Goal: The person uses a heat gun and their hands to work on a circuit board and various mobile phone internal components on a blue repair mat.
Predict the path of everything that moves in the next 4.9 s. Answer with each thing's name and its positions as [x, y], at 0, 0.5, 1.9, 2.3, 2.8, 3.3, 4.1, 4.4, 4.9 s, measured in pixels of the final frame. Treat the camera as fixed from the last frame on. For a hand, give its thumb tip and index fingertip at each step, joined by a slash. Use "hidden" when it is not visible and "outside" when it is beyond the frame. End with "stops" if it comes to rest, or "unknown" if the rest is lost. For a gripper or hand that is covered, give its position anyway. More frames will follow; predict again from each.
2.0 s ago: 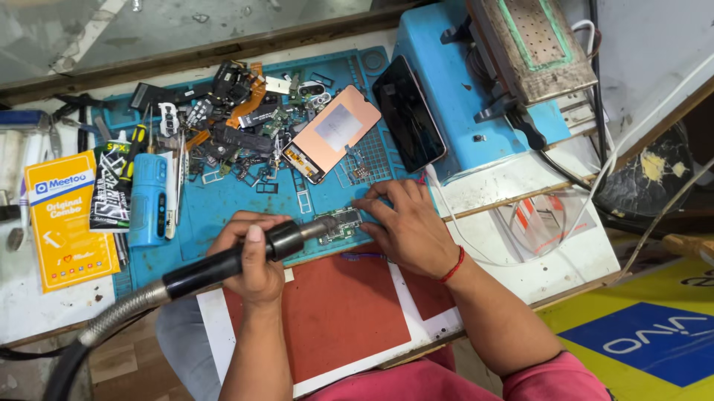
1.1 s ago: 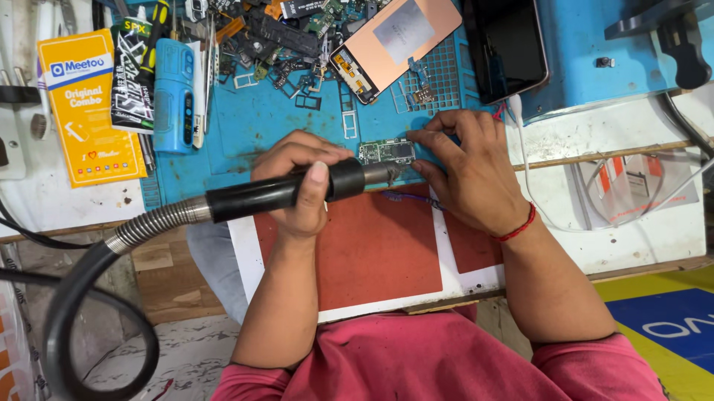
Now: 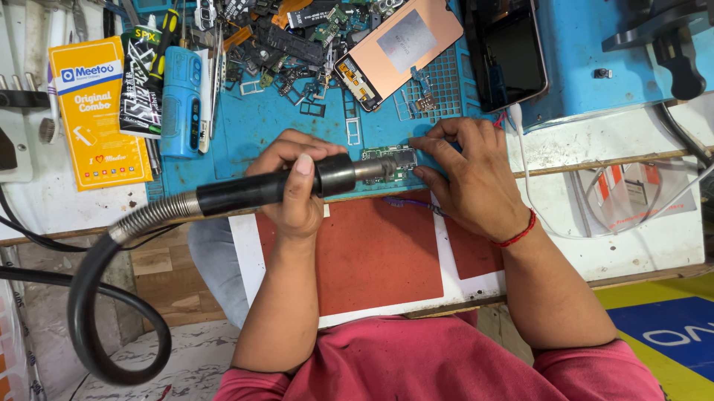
black hot air gun with hose: [273, 187] [277, 188] [273, 188] [294, 191] [282, 193] [282, 190] [282, 185] [280, 187] [291, 190]
left hand: [301, 155]/[315, 158] [308, 161]/[318, 162] [301, 154]/[311, 158] [331, 164]/[335, 164] [315, 159]/[324, 161] [317, 157]/[324, 157] [314, 154]/[322, 156] [311, 158]/[321, 158] [331, 158]/[337, 162]

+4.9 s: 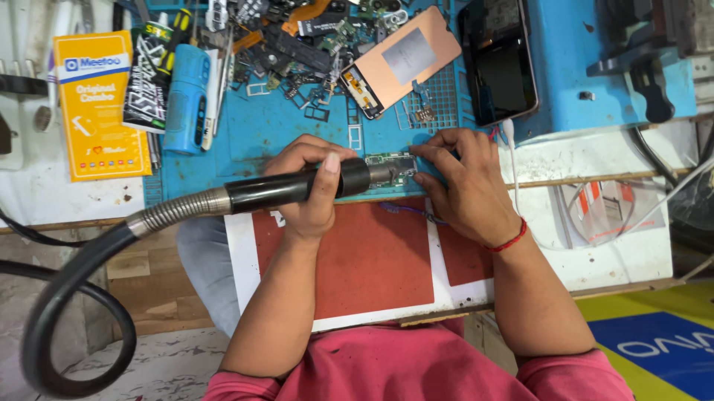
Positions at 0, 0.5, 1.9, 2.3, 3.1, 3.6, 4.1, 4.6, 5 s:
left hand: [336, 158]/[340, 163] [324, 152]/[333, 155] [329, 153]/[336, 158] [333, 160]/[340, 164] [332, 158]/[339, 163] [329, 155]/[335, 159] [320, 154]/[327, 158] [330, 159]/[337, 162] [332, 162]/[336, 163]

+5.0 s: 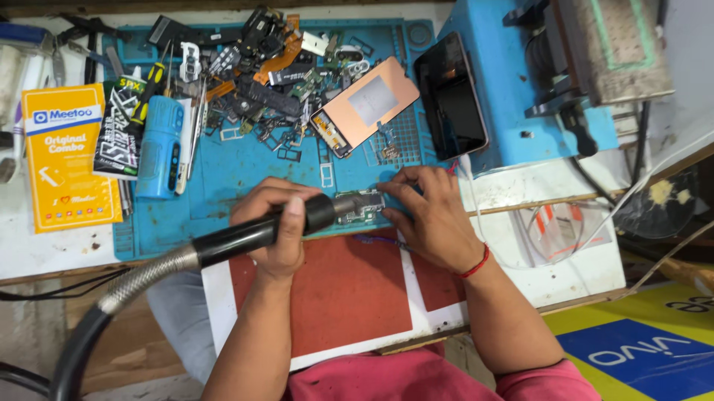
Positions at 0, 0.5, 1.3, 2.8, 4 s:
left hand: [300, 202]/[305, 202] [284, 195]/[293, 202] [287, 194]/[296, 201] [298, 205]/[304, 206] [294, 196]/[299, 198]

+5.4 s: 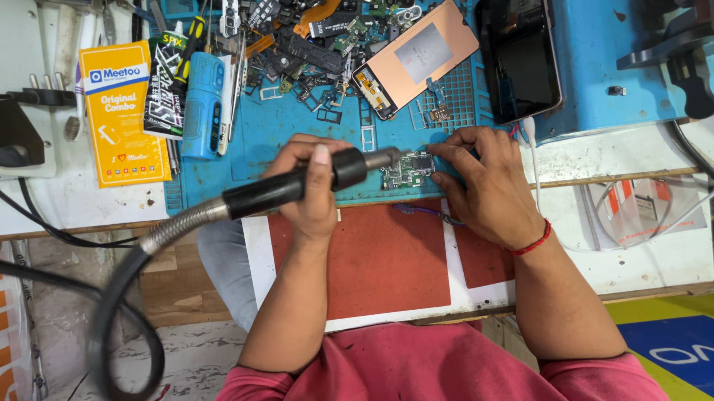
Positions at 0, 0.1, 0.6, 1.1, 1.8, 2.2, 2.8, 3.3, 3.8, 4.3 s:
black hot air gun with hose: [295, 185] [301, 190] [294, 191] [294, 188] [312, 198] [303, 192] [296, 189] [298, 189] [307, 194] [300, 195]
left hand: [325, 154]/[335, 160] [334, 160]/[342, 164] [326, 158]/[334, 160] [323, 158]/[332, 160] [346, 170]/[350, 168] [336, 163]/[341, 163] [329, 160]/[337, 161] [331, 161]/[337, 163] [341, 167]/[346, 168] [327, 164]/[333, 164]

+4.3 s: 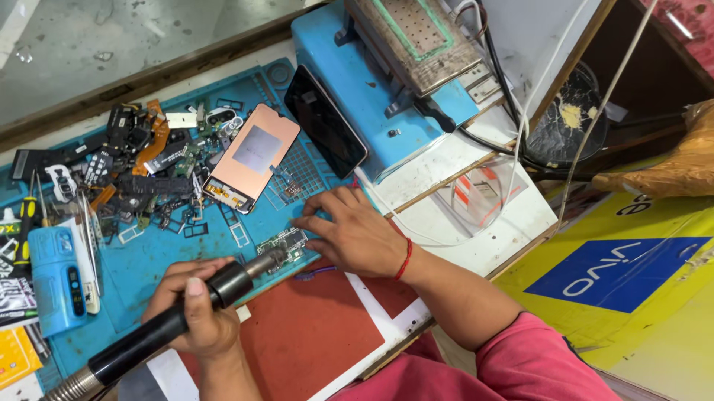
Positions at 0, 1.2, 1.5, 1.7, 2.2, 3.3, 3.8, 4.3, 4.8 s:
left hand: [189, 283]/[201, 278] [183, 282]/[199, 277] [187, 283]/[200, 278] [194, 284]/[204, 280] [190, 284]/[202, 281] [182, 289]/[193, 285] [185, 296]/[196, 287] [191, 289]/[203, 286] [191, 279]/[204, 282]

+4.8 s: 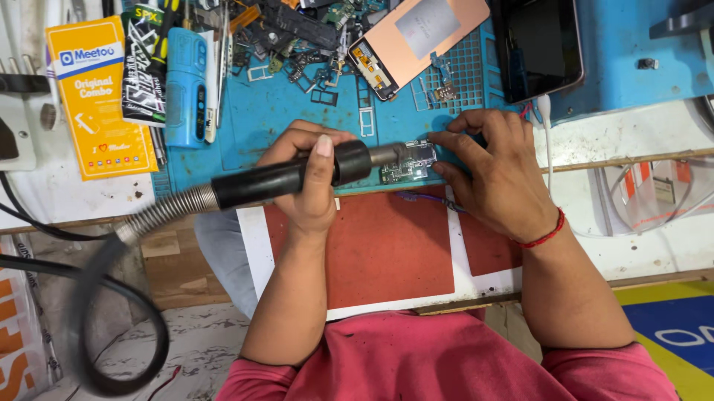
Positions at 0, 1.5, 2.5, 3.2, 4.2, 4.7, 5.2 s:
left hand: [329, 144]/[335, 152] [335, 157]/[340, 163] [332, 150]/[340, 156] [336, 146]/[342, 152] [334, 155]/[342, 160] [327, 146]/[334, 146] [329, 147]/[333, 147]

